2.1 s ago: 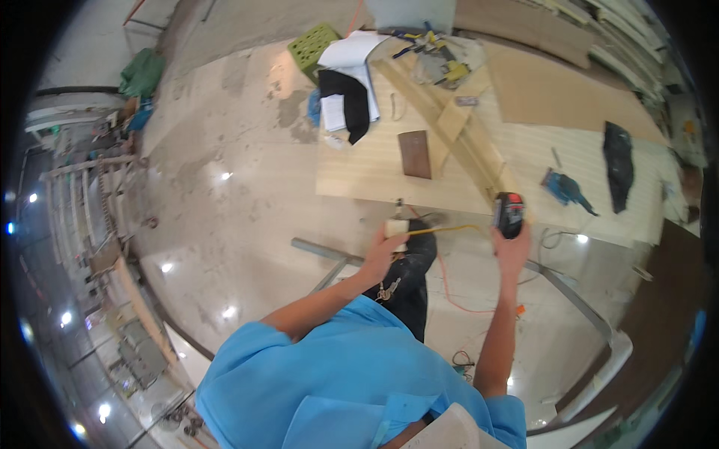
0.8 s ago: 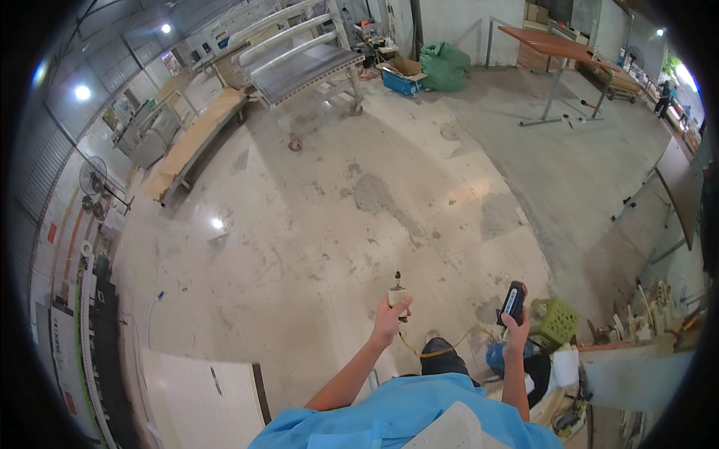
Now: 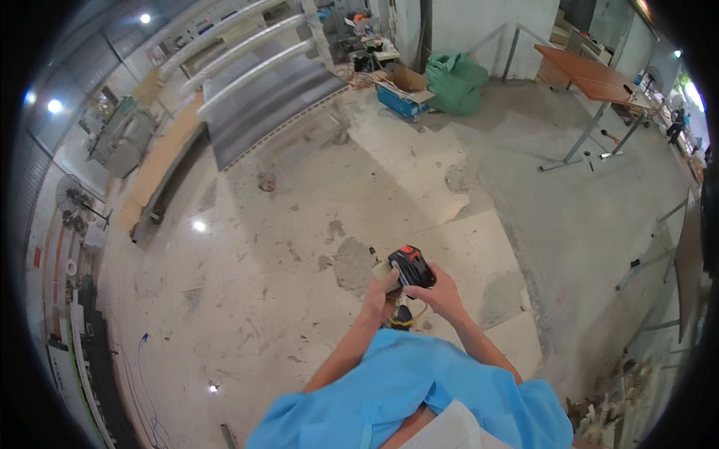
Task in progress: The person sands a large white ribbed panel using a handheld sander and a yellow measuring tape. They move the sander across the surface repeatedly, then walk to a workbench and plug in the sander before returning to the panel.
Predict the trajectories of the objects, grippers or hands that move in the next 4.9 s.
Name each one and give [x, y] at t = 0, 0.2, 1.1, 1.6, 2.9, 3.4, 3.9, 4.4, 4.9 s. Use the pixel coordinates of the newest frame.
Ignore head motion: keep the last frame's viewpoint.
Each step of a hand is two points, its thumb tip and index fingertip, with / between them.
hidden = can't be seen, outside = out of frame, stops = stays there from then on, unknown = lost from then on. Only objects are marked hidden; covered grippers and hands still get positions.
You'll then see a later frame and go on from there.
cream rotary motor tool with yellow cable: [384, 275] [395, 204] [375, 54] [366, 34] [313, 14] [314, 6] [314, 7] [318, 4] outside
black and red battery pack: [411, 268] [421, 204] [388, 46] [376, 27] [342, 10] [358, 22] stops
left hand: [395, 266]/[398, 259] [410, 201]/[415, 197] [382, 49]/[386, 52] [368, 30]/[375, 32] [315, 12]/[317, 15] [317, 5]/[315, 8] [316, 5]/[314, 10] [320, 2]/[319, 7] outside
right hand: [405, 289]/[419, 266] [418, 221]/[431, 211] [421, 52]/[422, 55] [405, 30]/[405, 34] [344, 14]/[345, 15] [359, 24]/[359, 26] [360, 25]/[360, 29] [350, 23]/[350, 25] [351, 18]/[351, 19]

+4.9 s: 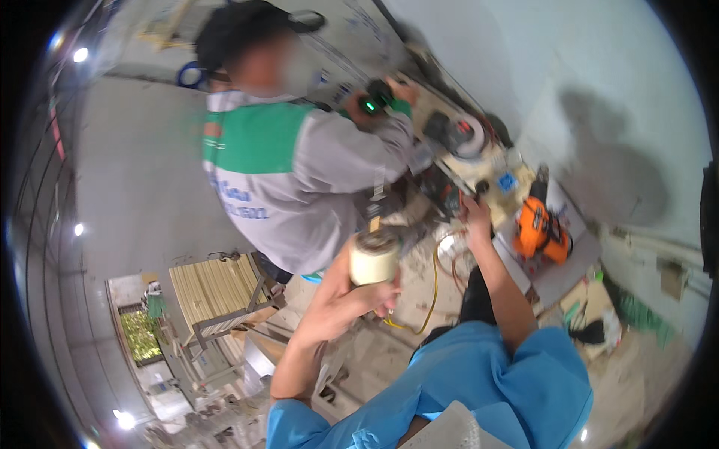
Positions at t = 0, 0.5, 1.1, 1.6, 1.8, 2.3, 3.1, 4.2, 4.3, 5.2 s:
cream rotary motor tool with yellow cable: [374, 258] outside hidden hidden hidden hidden hidden hidden hidden hidden
left hand: [387, 290]/[389, 252] outside unknown
right hand: [464, 196]/[467, 198] [540, 170]/[534, 161] [631, 223]/[630, 189] unknown

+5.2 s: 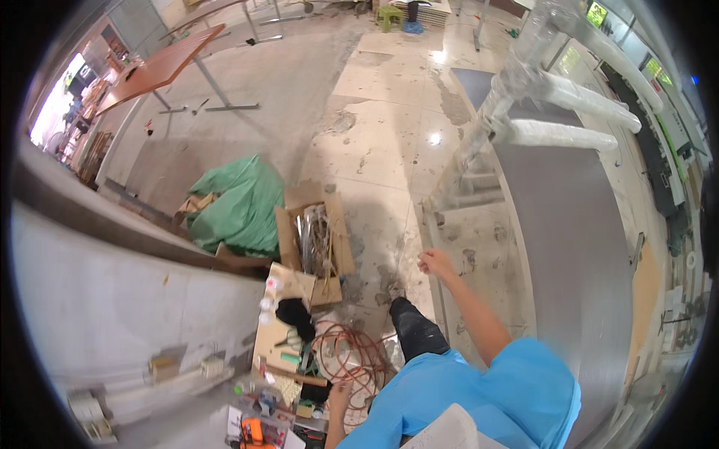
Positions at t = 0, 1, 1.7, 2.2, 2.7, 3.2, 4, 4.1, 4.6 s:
left hand: [352, 382]/[349, 384] [323, 87]/[322, 93] [366, 60]/[368, 63] outside [409, 15]/[407, 16] outside outside outside outside
right hand: [420, 252]/[418, 258] [421, 80]/[419, 82] [445, 29]/[444, 31] [521, 12]/[524, 15] [552, 44]/[556, 46] [543, 33]/[545, 34] [537, 27]/[540, 27] [537, 27]/[540, 27] [540, 32]/[540, 32]

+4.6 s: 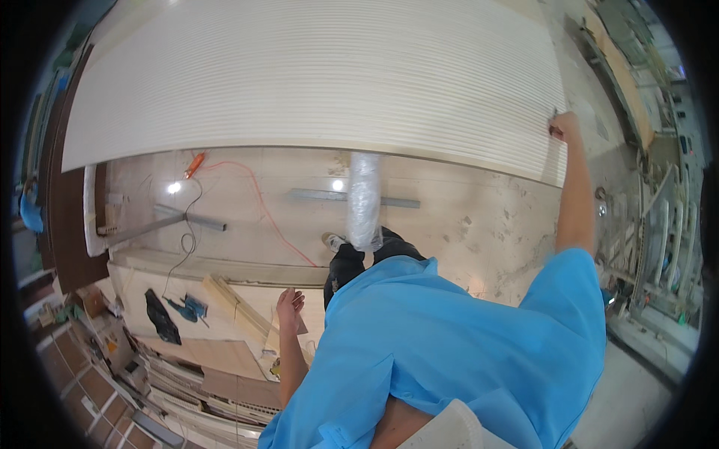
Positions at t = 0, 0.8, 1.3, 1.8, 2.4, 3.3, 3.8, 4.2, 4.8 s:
thin metal scraper blade: [555, 119] [553, 127] [490, 62] [257, 315] hidden hidden hidden hidden hidden
blue handheld electric sander: [190, 309] [190, 309] [190, 309] [190, 309] [196, 307] [114, 283] [142, 217] [226, 127] [491, 95]
left hand: [291, 289]/[294, 288] [291, 283]/[293, 281] [307, 303]/[311, 301] [289, 330]/[292, 327] [269, 313]/[274, 310] [104, 266]/[103, 265] [133, 176]/[128, 169] [259, 61]/[255, 41] [259, 149]/[260, 141]
right hand: [551, 122]/[554, 124] [556, 109]/[559, 116] [523, 44]/[520, 36] [275, 298]/[272, 294] [190, 298]/[191, 301] [135, 280]/[129, 256] [183, 230]/[187, 198] [246, 157]/[283, 90] [498, 80]/[532, 59]

